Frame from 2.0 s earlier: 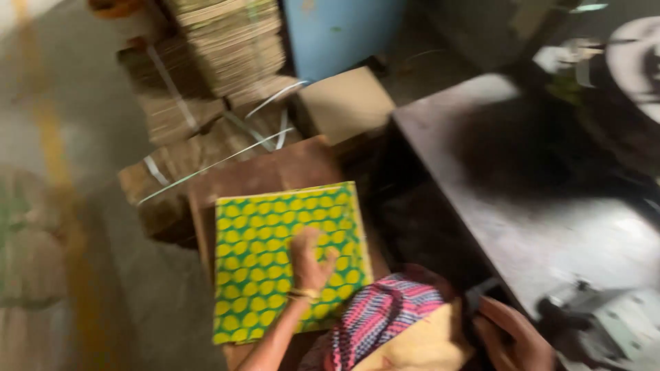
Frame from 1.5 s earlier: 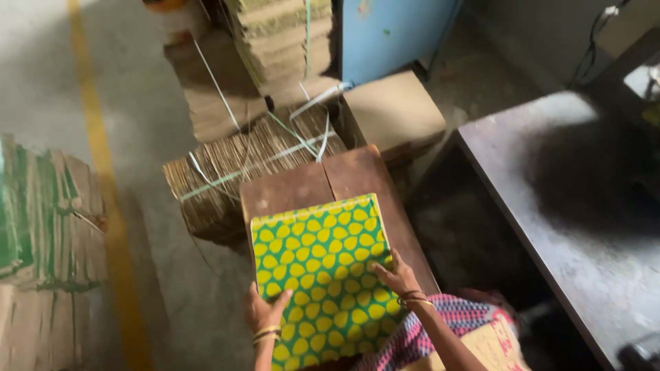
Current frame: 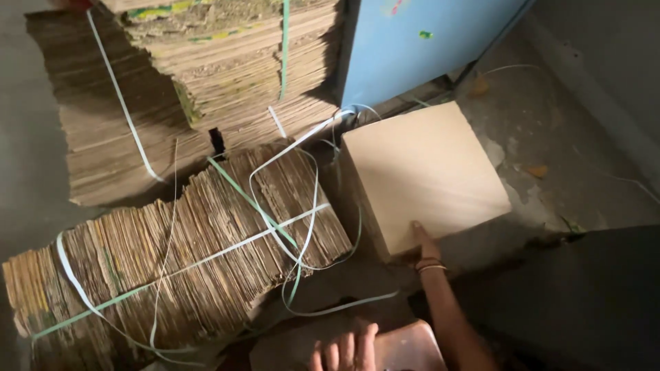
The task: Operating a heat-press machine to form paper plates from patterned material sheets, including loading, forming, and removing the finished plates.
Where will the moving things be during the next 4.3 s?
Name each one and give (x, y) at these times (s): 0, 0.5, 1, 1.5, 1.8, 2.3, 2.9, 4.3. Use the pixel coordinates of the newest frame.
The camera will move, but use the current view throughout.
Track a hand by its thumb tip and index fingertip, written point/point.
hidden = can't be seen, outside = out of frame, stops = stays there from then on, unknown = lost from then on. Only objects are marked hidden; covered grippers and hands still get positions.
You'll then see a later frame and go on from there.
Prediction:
thick stack of patterned sheets with brown backs: (425, 175) (436, 178) (513, 147) hidden outside outside outside outside
left hand: (378, 331)/(364, 317) (387, 346)/(370, 329) outside/(368, 322) outside outside outside outside outside
right hand: (419, 221)/(410, 224) (435, 223)/(429, 221) (564, 198)/(542, 189) unknown

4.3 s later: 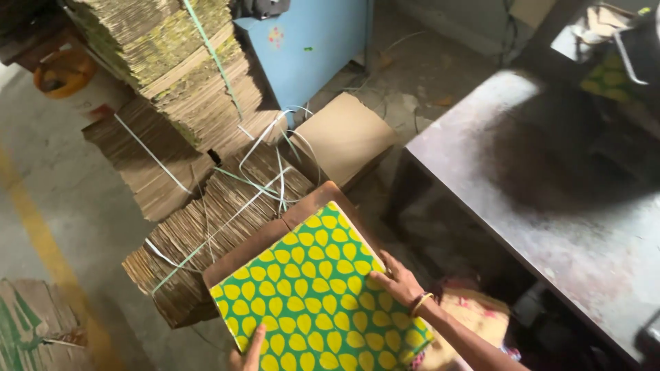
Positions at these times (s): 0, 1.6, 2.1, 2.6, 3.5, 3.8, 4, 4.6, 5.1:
thick stack of patterned sheets with brown backs: (318, 304) outside hidden hidden hidden hidden hidden hidden hidden
square green and yellow patterned sheet: hidden (367, 318) outside outside outside outside outside outside outside
right hand: (376, 275)/(385, 254) (455, 324)/(460, 308) outside outside outside outside outside outside outside

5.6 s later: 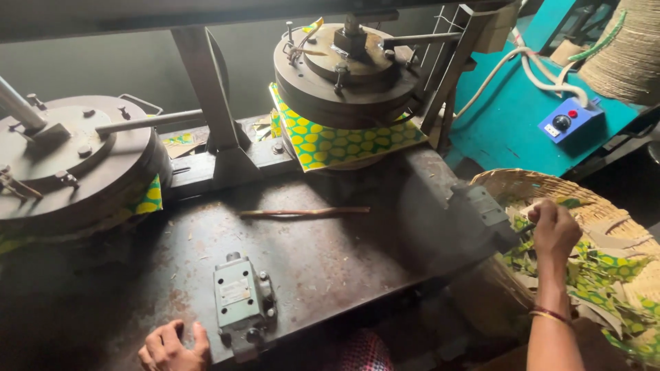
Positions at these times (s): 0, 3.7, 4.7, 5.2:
black valve lever: (255, 339) hidden (263, 290) (257, 297)
left hand: (199, 327)/(182, 326) outside unknown
right hand: (549, 200)/(537, 211) (245, 326)/(253, 289) (222, 263)/(226, 259) (213, 267)/(218, 264)

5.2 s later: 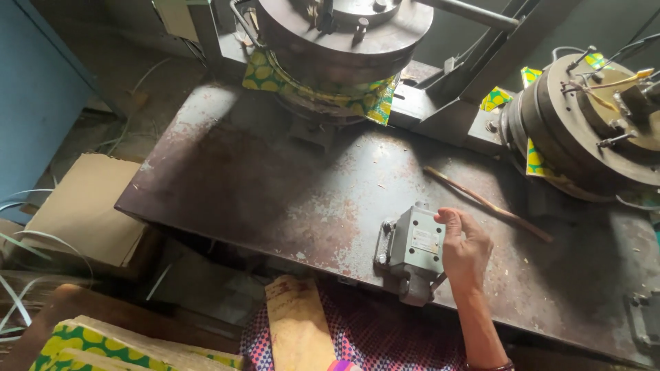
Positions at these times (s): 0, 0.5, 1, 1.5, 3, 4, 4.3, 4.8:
green and yellow patterned paper plate: (320, 98) (320, 98) (320, 98) (320, 98) outside outside outside outside
black valve lever: (452, 258) (456, 257) (459, 257) hidden hidden (461, 293) stops
right hand: (449, 210)/(443, 207) (453, 212)/(445, 208) (453, 213)/(444, 211) (421, 260)/(422, 235) outside outside outside outside

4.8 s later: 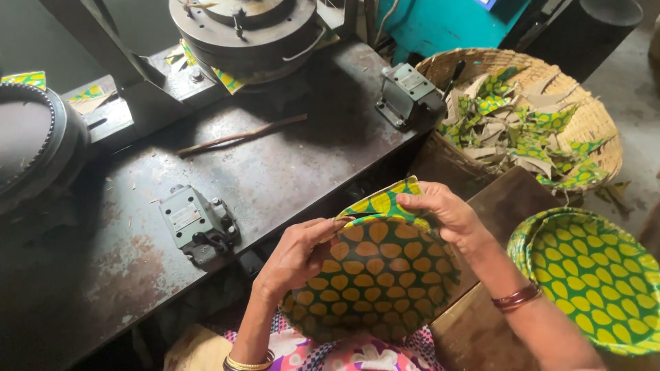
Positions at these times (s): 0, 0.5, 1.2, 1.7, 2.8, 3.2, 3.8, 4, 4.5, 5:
green and yellow patterned paper plate: (369, 278) (306, 249) (139, 231) (47, 214) outside stops
black valve lever: (213, 240) hidden hidden hidden hidden (217, 264) (205, 269) (201, 270) stops
left hand: (323, 250)/(348, 220) (211, 258)/(215, 239) (72, 347)/(72, 327) (26, 299)/(19, 295) (44, 245)/(18, 256) (158, 312)/(147, 315) (170, 337)/(162, 336) (182, 338)/(175, 336) (180, 342)/(173, 341) (176, 344)/(168, 345)
right hand: (401, 197)/(392, 198) (396, 216)/(369, 159) (66, 164)/(66, 146) (104, 135)/(105, 123) (206, 212)/(208, 196) (206, 253)/(212, 264) (197, 274)/(214, 293) (195, 276)/(213, 295) stops

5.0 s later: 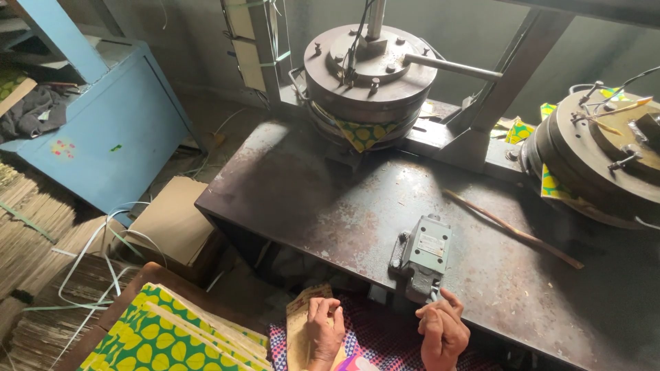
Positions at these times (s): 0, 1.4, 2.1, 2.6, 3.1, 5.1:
green and yellow patterned paper plate: (363, 128) (363, 128) (363, 128) (363, 128) (363, 128) outside
triangular patterned paper scrap: hidden (364, 149) (361, 226) stops
black valve lever: (435, 305) (445, 273) (453, 257) (452, 260) (453, 258) hidden
left hand: (340, 310)/(336, 304) (363, 157)/(365, 165) (347, 217)/(336, 229) (326, 213)/(316, 212) (324, 213)/(315, 214) (356, 214)/(347, 204)
right hand: (435, 307)/(422, 328) (449, 258)/(442, 272) (452, 220)/(446, 221) (452, 221)/(447, 222) (451, 221)/(446, 224) outside

